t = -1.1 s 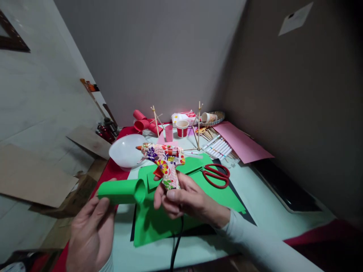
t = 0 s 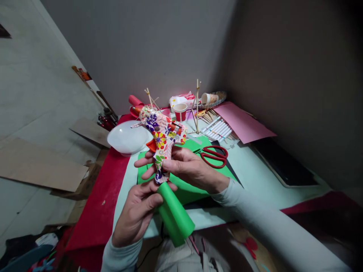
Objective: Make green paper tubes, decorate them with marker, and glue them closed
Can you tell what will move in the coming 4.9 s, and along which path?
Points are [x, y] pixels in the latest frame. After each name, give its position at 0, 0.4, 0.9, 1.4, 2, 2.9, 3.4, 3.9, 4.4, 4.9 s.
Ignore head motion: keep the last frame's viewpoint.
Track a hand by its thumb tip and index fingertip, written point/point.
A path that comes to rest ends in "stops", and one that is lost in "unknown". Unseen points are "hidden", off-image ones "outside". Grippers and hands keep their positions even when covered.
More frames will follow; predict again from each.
floral hot glue gun: [162, 136] [164, 135] [166, 135] [166, 135] [169, 131] [175, 129] [162, 140] [165, 149] [169, 154] [176, 159]
small green paper piece: [175, 215] [174, 203] [179, 200] [179, 201] [177, 200] [158, 197] [127, 187] [113, 176] [120, 162] [135, 171]
left hand: [167, 194]/[168, 192] [165, 187]/[163, 191] [168, 189]/[166, 191] [166, 190]/[166, 192] [166, 186]/[165, 190] [145, 192]/[143, 193] [115, 190]/[117, 193] [104, 182]/[106, 183] [113, 168]/[114, 170] [126, 171]/[128, 177]
right hand: [161, 163]/[143, 158] [157, 162]/[145, 164] [158, 162]/[145, 163] [159, 161]/[144, 163] [163, 154]/[148, 154] [168, 151]/[157, 156] [159, 163]/[154, 158] [166, 164]/[166, 167] [173, 155]/[169, 169] [176, 166]/[174, 179]

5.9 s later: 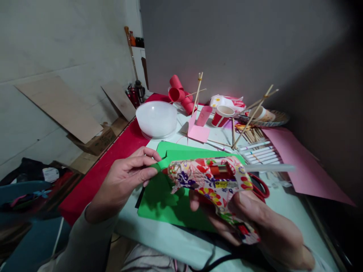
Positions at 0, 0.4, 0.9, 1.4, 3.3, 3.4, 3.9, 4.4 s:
floral hot glue gun: [211, 184] [214, 182] [214, 180] [213, 179] [203, 182] [204, 181] [202, 183] [200, 186]
small green paper piece: [163, 174] [164, 177] [166, 179] [168, 184] [161, 171] [162, 170] [160, 171] [158, 167]
left hand: [162, 167]/[162, 174] [162, 169]/[164, 177] [163, 172]/[162, 181] [165, 175]/[167, 178] [159, 170]/[160, 177] [159, 170]/[161, 175] [159, 173]/[162, 177] [158, 168]/[159, 173]
right hand: [234, 189]/[200, 214] [232, 189]/[204, 217] [232, 188]/[199, 209] [233, 189]/[194, 206] [225, 205]/[210, 217] [228, 204]/[209, 216] [223, 208]/[199, 210] [220, 211]/[216, 233]

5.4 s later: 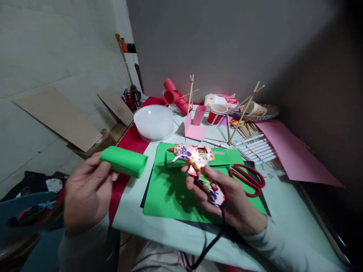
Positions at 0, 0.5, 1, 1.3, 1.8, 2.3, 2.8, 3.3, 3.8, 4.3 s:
floral hot glue gun: [197, 160] [132, 151] [136, 154] [133, 154] stops
small green paper piece: [124, 162] [106, 169] [87, 176] [146, 193] [217, 197] [215, 192] [200, 192] [241, 191] [274, 264] [212, 193]
right hand: [202, 167]/[186, 174] [128, 151]/[116, 160] [132, 180]/[131, 167] [163, 213]/[168, 205] [229, 210]/[232, 214] [231, 208]/[234, 208] [232, 214]/[227, 216] [276, 193]/[274, 193] [235, 213]/[220, 180] [231, 192]/[230, 186]

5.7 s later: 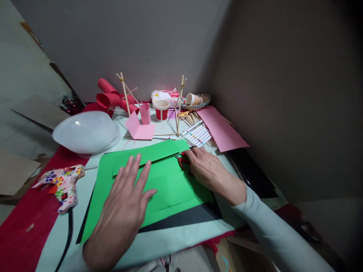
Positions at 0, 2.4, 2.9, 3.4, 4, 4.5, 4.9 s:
red-handled scissors: [183, 160] [162, 153] stops
right hand: [194, 163]/[187, 160] [189, 132]/[191, 126] [191, 130]/[190, 124] [191, 128]/[191, 127] [196, 123]/[198, 126] [196, 123]/[197, 126] [201, 123]/[197, 125]

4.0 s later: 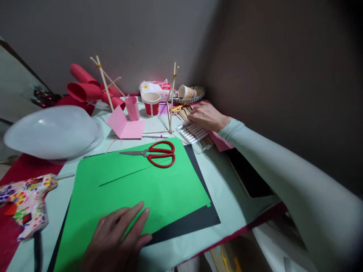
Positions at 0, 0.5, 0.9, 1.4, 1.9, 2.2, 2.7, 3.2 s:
white marker with purple and green bands: hidden hidden [195, 115] [184, 146] [152, 179] [146, 194] [148, 200] [147, 193]
left hand: [145, 235]/[147, 212] [143, 236]/[150, 216] [142, 230]/[147, 214] [145, 233]/[151, 214] [132, 237]/[139, 227] [138, 230]/[135, 220] unknown
right hand: [190, 118]/[192, 122] [190, 119]/[191, 122] [196, 118]/[191, 120] [180, 147]/[182, 145] [144, 183]/[148, 182] [134, 205]/[139, 203] [150, 185]/[138, 205] [156, 175]/[142, 195]

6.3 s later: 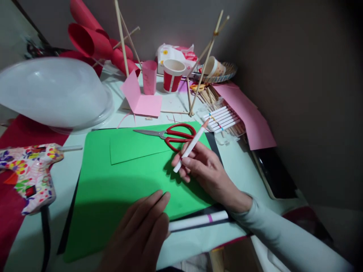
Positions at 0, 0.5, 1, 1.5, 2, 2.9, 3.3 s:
small green paper piece: [145, 192] [145, 192] [145, 192] [145, 192] [145, 192] [194, 166] [199, 179]
white marker with purple and green bands: [196, 221] [175, 234] [150, 248] [211, 207] [222, 226] [201, 196] [200, 192]
white marker with orange tip: [191, 146] [189, 147] [260, 160] [259, 166] [267, 169] [266, 172] [261, 173]
right hand: [181, 158]/[182, 155] [187, 167]/[187, 162] [261, 175]/[255, 177] [257, 183]/[254, 179] [268, 188]/[271, 185] [267, 192]/[267, 190] [259, 189]/[262, 184]

